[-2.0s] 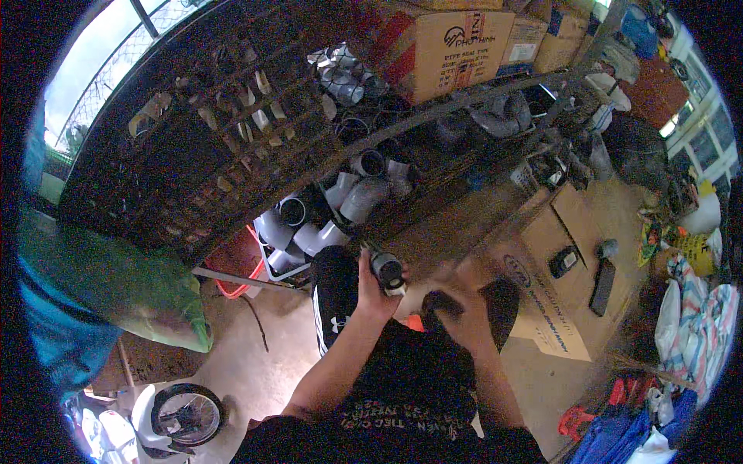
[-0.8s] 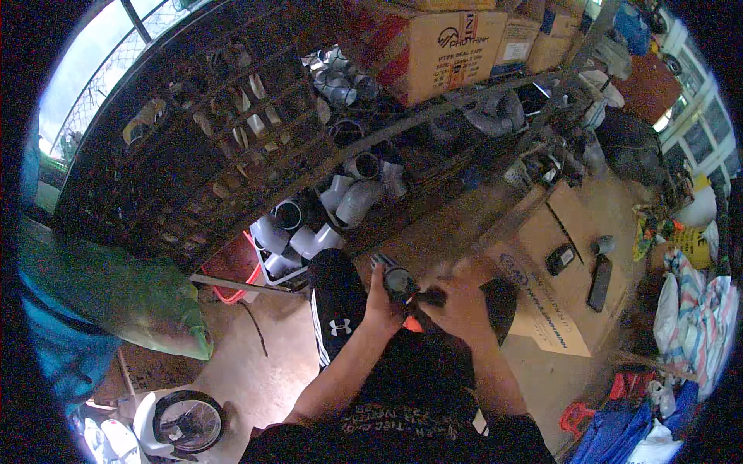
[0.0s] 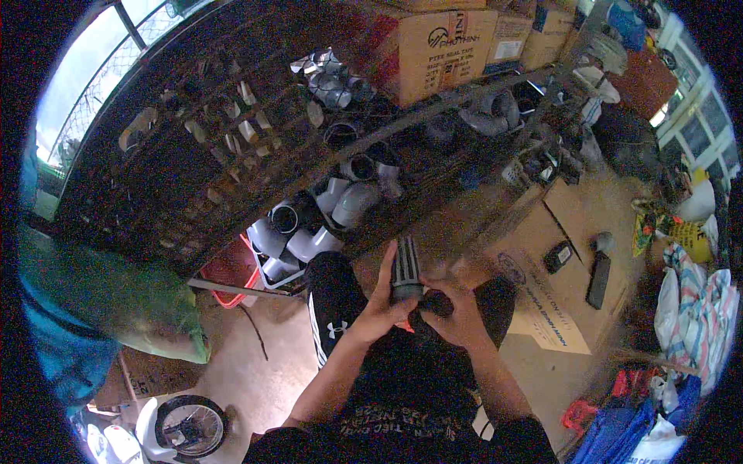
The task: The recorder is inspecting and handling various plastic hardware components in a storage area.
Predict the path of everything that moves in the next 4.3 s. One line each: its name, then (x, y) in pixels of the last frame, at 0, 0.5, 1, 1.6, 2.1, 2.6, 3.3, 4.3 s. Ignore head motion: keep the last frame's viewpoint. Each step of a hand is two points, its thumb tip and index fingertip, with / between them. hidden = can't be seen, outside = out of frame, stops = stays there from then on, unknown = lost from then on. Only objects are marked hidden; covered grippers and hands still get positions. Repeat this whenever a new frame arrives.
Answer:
gray slotted foot valve strainer: (406, 270) (415, 284) (403, 307) (418, 296) (403, 289) (426, 301) (392, 273) (400, 241)
dark cleaning rag: (433, 310) (444, 330) (421, 263) (460, 311) (444, 265) (451, 256) (592, 275) (559, 261)
left hand: (417, 302)/(389, 245) (406, 318)/(406, 260) (403, 327)/(395, 280) (378, 305)/(417, 306) (387, 300)/(401, 291) (396, 313)/(408, 289) (373, 289)/(378, 279) (397, 280)/(387, 228)
right hand: (424, 314)/(426, 282) (436, 331)/(438, 297) (410, 271)/(426, 229) (461, 271)/(448, 246) (430, 277)/(455, 246) (444, 266)/(465, 243) (593, 271)/(610, 257) (566, 259)/(569, 238)

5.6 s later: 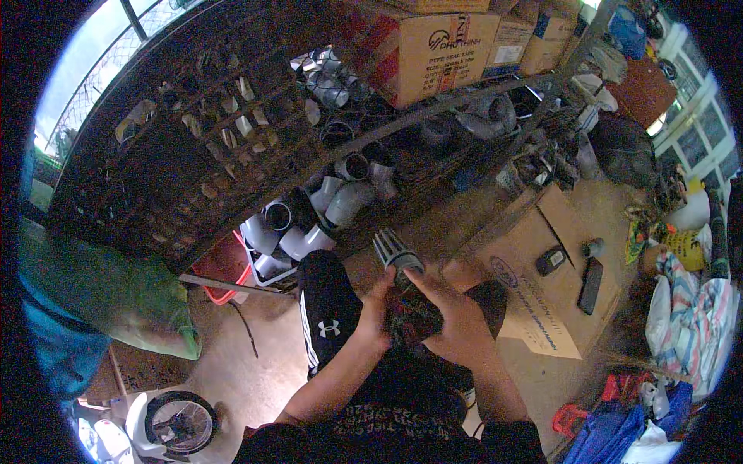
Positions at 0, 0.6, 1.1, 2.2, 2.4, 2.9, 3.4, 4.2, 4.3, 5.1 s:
gray slotted foot valve strainer: (396, 254) (389, 258) (393, 262) (384, 258) (387, 255) (387, 254) (372, 262) (372, 239) (368, 239) (363, 256)
gray foot valve socket body: (593, 247) (593, 247) (593, 247) (593, 247) (593, 247) (593, 247) (589, 241) (469, 296) (445, 299) (433, 306)
dark cleaning rag: (413, 318) (534, 302) (542, 316) (546, 328) (546, 325) (546, 285) (543, 286) (459, 338) (455, 348) (444, 354)
left hand: (392, 270)/(417, 268) (384, 267)/(401, 263) (403, 275)/(410, 264) (376, 264)/(394, 258) (404, 273)/(405, 262) (377, 261)/(392, 254) (366, 270)/(383, 264) (371, 261)/(386, 248) (374, 266)/(383, 249) (390, 298)/(359, 252)
right hand: (421, 327)/(416, 271) (533, 304)/(545, 273) (545, 323)/(555, 295) (555, 342)/(558, 303) (557, 343)/(557, 292) (587, 250)/(583, 258) (576, 245)/(584, 251) (468, 320)/(487, 287) (447, 328)/(464, 291) (431, 335)/(456, 299)

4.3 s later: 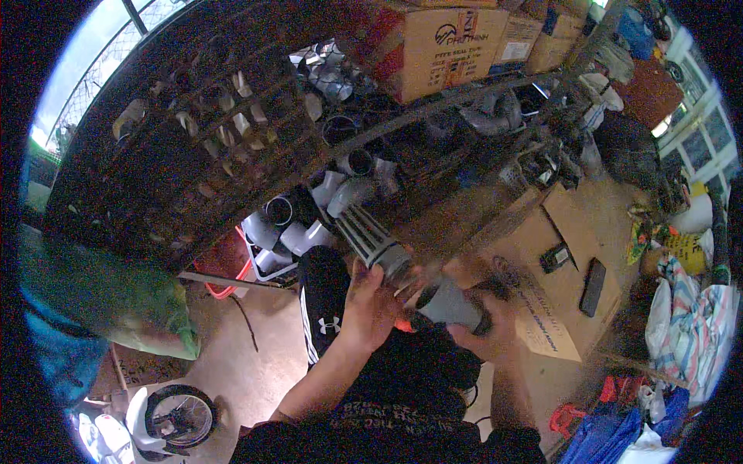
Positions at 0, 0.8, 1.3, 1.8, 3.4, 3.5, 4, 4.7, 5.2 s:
gray slotted foot valve strainer: (371, 240) (366, 259) (373, 264) (366, 260) (355, 266) (355, 266) (352, 262) (352, 251) (382, 240)
gray foot valve socket body: (449, 305) (436, 314) (435, 321) (424, 318) (401, 319) (400, 319) (391, 313) (355, 322) (384, 322)
dark cleaning rag: (457, 351) (446, 357) (438, 359) (417, 346) (399, 349) (399, 349) (395, 345) (369, 346) (379, 353)
left hand: (377, 268)/(386, 249) (393, 303)/(362, 253) (395, 309)/(364, 261) (380, 294)/(369, 252) (372, 301)/(358, 240) (370, 301)/(355, 240) (373, 282)/(355, 251) (320, 280)/(342, 242) (340, 263)/(364, 243)
right hand: (449, 331)/(468, 294) (433, 337)/(459, 302) (425, 339)/(449, 301) (415, 333)/(441, 294) (427, 297)/(405, 311) (425, 298)/(403, 312) (396, 323)/(415, 295) (408, 286)/(360, 308) (428, 292)/(371, 311)

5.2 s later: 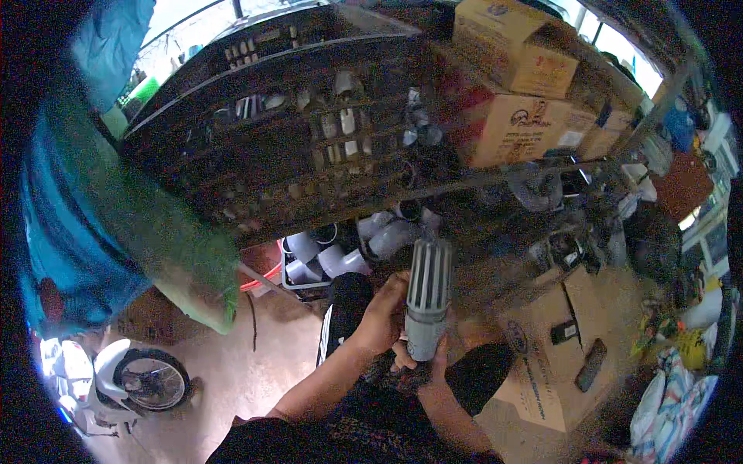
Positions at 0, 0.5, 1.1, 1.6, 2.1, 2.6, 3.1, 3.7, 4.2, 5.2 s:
gray slotted foot valve strainer: (430, 276) (420, 278) (407, 272) (410, 267) (397, 279) (408, 283) (405, 286) (410, 287) (402, 291) (417, 276)
gray foot valve socket body: (424, 338) (416, 340) (408, 336) (407, 334) (405, 345) (410, 352) (408, 350) (407, 351) (404, 355) (412, 331)
left hand: (397, 284)/(415, 275) (390, 282)/(407, 273) (382, 285)/(392, 273) (379, 287)/(398, 279) (371, 299)/(411, 292) (379, 292)/(408, 288) (376, 292)/(404, 273) (383, 294)/(412, 276) (369, 291)/(405, 282) (393, 295)/(403, 266)
right hand: (452, 331)/(401, 335) (441, 339)/(390, 341) (436, 331)/(383, 339) (436, 334)/(381, 333) (433, 338)/(389, 336) (422, 359)/(388, 338) (421, 358)/(395, 337) (414, 354)/(399, 342) (413, 357)/(393, 342) (422, 335)/(406, 330)

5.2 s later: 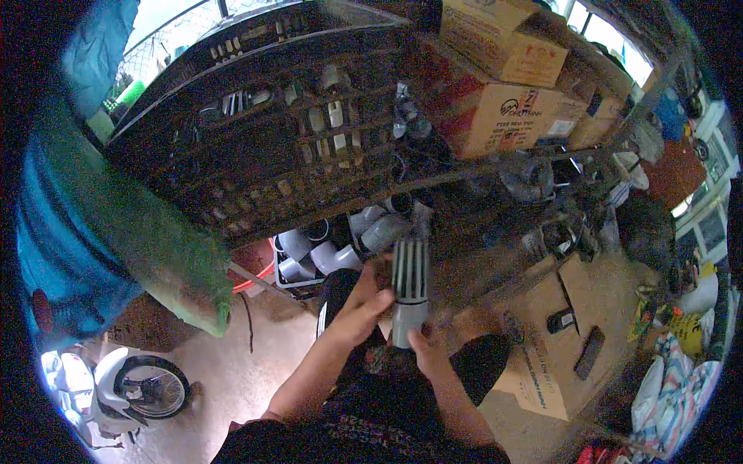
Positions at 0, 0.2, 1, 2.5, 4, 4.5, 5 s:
gray slotted foot valve strainer: (410, 269) (394, 268) (393, 286) hidden hidden hidden hidden
gray foot valve socket body: (407, 325) (407, 325) (397, 343) hidden hidden hidden hidden
dark cleaning rag: (392, 361) (394, 357) (384, 368) (422, 360) (439, 355) (502, 303) (443, 317)
cream plastic foot valve: hidden hidden hidden hidden outside (438, 226) (388, 261)
left hand: (387, 290)/(396, 260) (399, 286)/(410, 265) (410, 299)/(410, 287) (300, 43)/(292, 35) outside (395, 186)/(436, 185) (381, 254)/(371, 227)
right hand: (418, 328)/(401, 324) (412, 331)/(399, 320) (392, 350)/(389, 334) (434, 338)/(432, 337) (434, 366)/(436, 340) (519, 318)/(517, 255) (419, 315)/(479, 271)

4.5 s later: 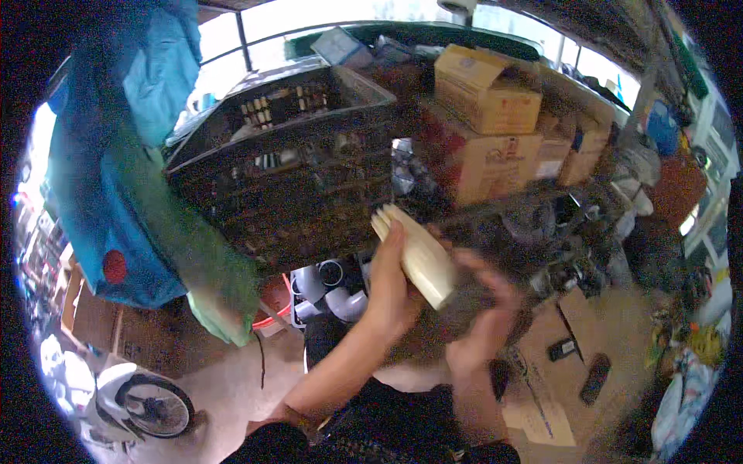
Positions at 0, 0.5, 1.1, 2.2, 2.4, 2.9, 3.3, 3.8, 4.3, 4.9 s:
dark cleaning rag: (461, 307) (422, 327) (400, 347) (416, 329) (398, 366) (396, 363) (419, 364) hidden hidden (431, 355)
cream plastic foot valve: (417, 256) (380, 285) (379, 292) (377, 294) (387, 309) (374, 302) (390, 316) (408, 337) (411, 332) (402, 325)
left hand: (383, 227)/(416, 227) (374, 277)/(369, 261) (355, 264)/(383, 269) (354, 276)/(377, 272) (372, 292)/(385, 278) (363, 287)/(374, 277) (382, 303)/(387, 286) (406, 343)/(412, 312) (430, 344)/(421, 306) (407, 328)/(408, 304)
right hand: (473, 316)/(473, 272) (404, 326)/(450, 290) (386, 353)/(398, 322) (398, 328)/(409, 315) (398, 336)/(417, 310) (399, 363)/(414, 333) (409, 356)/(439, 344) (423, 335)/(415, 315) (409, 344)/(419, 325) (409, 341)/(412, 339)

